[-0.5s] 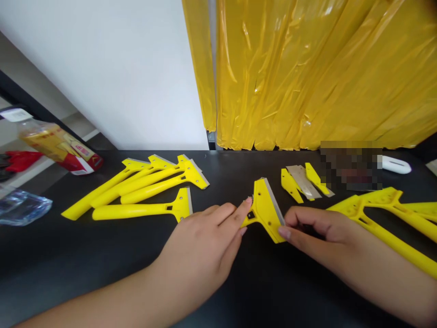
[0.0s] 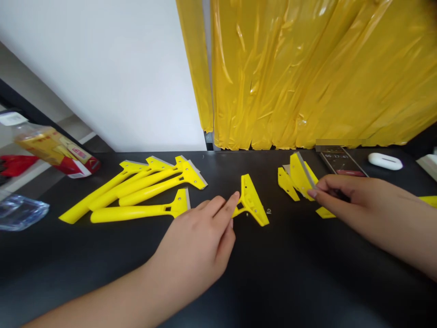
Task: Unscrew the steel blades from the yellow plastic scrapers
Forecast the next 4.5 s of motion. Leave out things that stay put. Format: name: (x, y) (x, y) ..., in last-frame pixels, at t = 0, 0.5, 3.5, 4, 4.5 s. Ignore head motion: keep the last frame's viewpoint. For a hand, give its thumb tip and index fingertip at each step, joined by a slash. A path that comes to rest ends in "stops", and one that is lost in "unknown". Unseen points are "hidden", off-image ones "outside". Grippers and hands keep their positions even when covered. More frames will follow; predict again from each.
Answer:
yellow plastic scraper: (234, 213) (238, 219) (372, 223) hidden hidden
yellow plastic scraper: (145, 211) (145, 211) (209, 238) (226, 230) (230, 229)
steel blade with yellow clamp plate: (282, 195) (297, 182) stops
steel blade with yellow clamp plate: (184, 202) (184, 202) (227, 177) (239, 175) (236, 181)
left hand: (231, 223)/(241, 195) (241, 225)/(254, 207) (238, 204)/(231, 210) (238, 193)/(240, 185) (236, 195)/(240, 208)

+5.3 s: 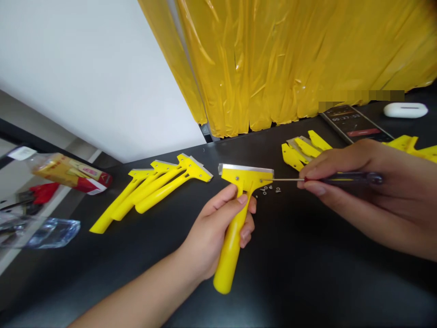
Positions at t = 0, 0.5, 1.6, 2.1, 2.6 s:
small screwdriver with red collar: (324, 179) hidden (321, 174) (315, 178) hidden
left hand: (250, 194)/(250, 204) (247, 190)/(250, 191) (250, 189)/(253, 198) (250, 190)/(250, 200) (252, 190)/(255, 203)

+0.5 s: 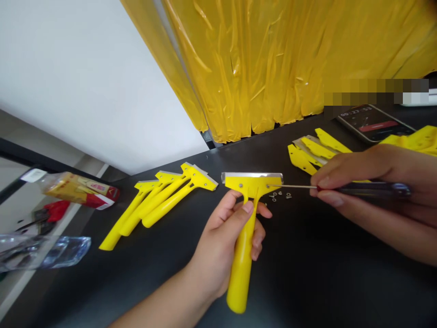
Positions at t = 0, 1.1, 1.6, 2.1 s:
left hand: (256, 201)/(260, 202) (260, 201)/(263, 209) (259, 201)/(261, 212) (262, 201)/(266, 215)

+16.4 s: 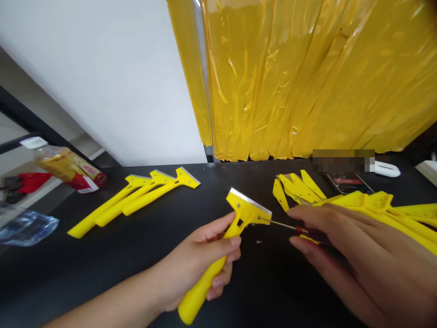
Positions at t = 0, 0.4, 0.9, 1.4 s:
left hand: (243, 237)/(240, 214) (243, 238)/(238, 214) (243, 241)/(243, 218) (249, 251)/(254, 226)
right hand: (303, 239)/(289, 224) (306, 239)/(293, 223) (310, 235)/(296, 226) (311, 240)/(300, 225)

